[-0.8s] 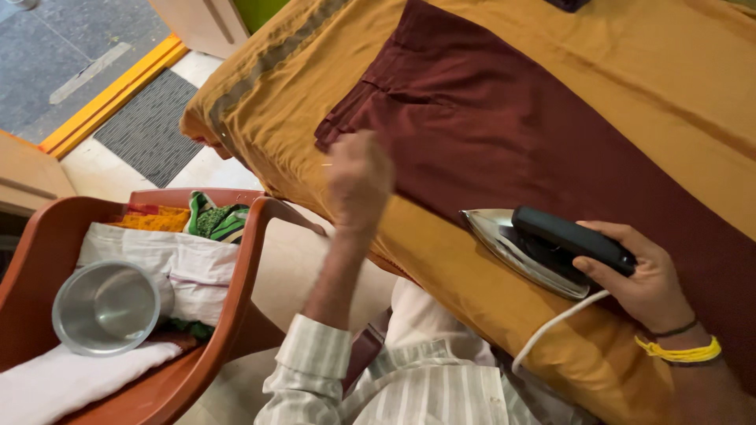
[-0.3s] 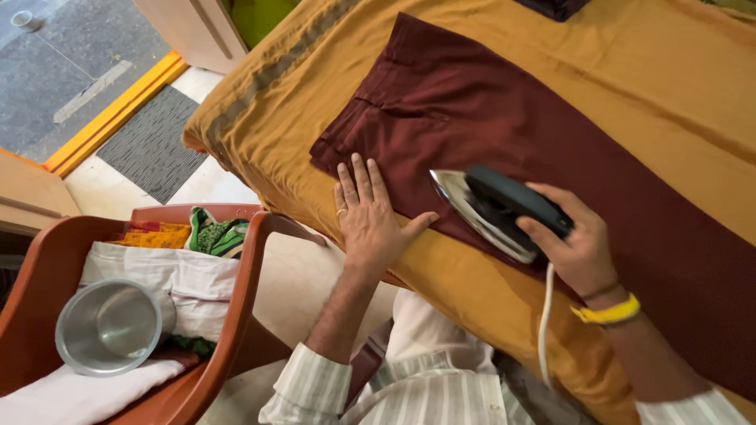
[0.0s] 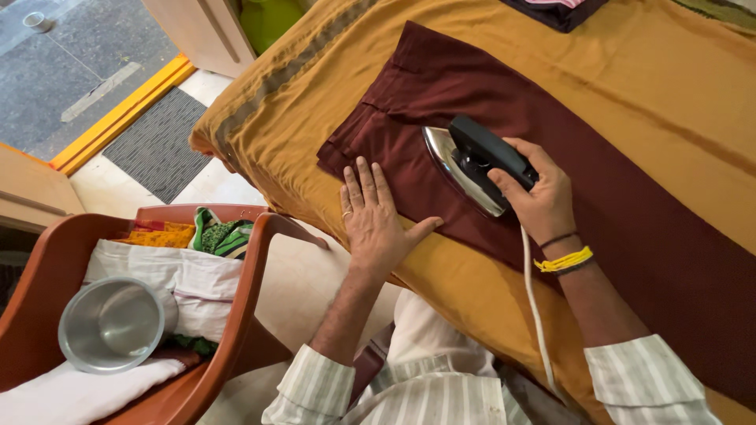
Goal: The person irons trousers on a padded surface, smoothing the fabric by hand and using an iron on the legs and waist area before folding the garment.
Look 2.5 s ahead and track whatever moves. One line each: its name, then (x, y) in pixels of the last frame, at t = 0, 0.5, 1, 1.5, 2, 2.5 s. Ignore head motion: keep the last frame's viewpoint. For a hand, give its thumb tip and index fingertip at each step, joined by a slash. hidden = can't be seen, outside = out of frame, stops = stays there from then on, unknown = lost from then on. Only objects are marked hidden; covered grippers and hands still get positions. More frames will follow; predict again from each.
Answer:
steel electric iron with black handle: (475, 163) (439, 148) (491, 187) (518, 205) (542, 190) (563, 218)
left hand: (440, 222)/(370, 163) (442, 223)/(370, 164) (442, 224)/(370, 164) (441, 226)/(369, 164) (450, 216)/(463, 176) (400, 156)/(386, 117)
right hand: (495, 172)/(508, 145) (457, 154)/(466, 125) (510, 195)/(522, 163) (542, 215)/(552, 182) (565, 201)/(584, 173) (590, 228)/(604, 199)

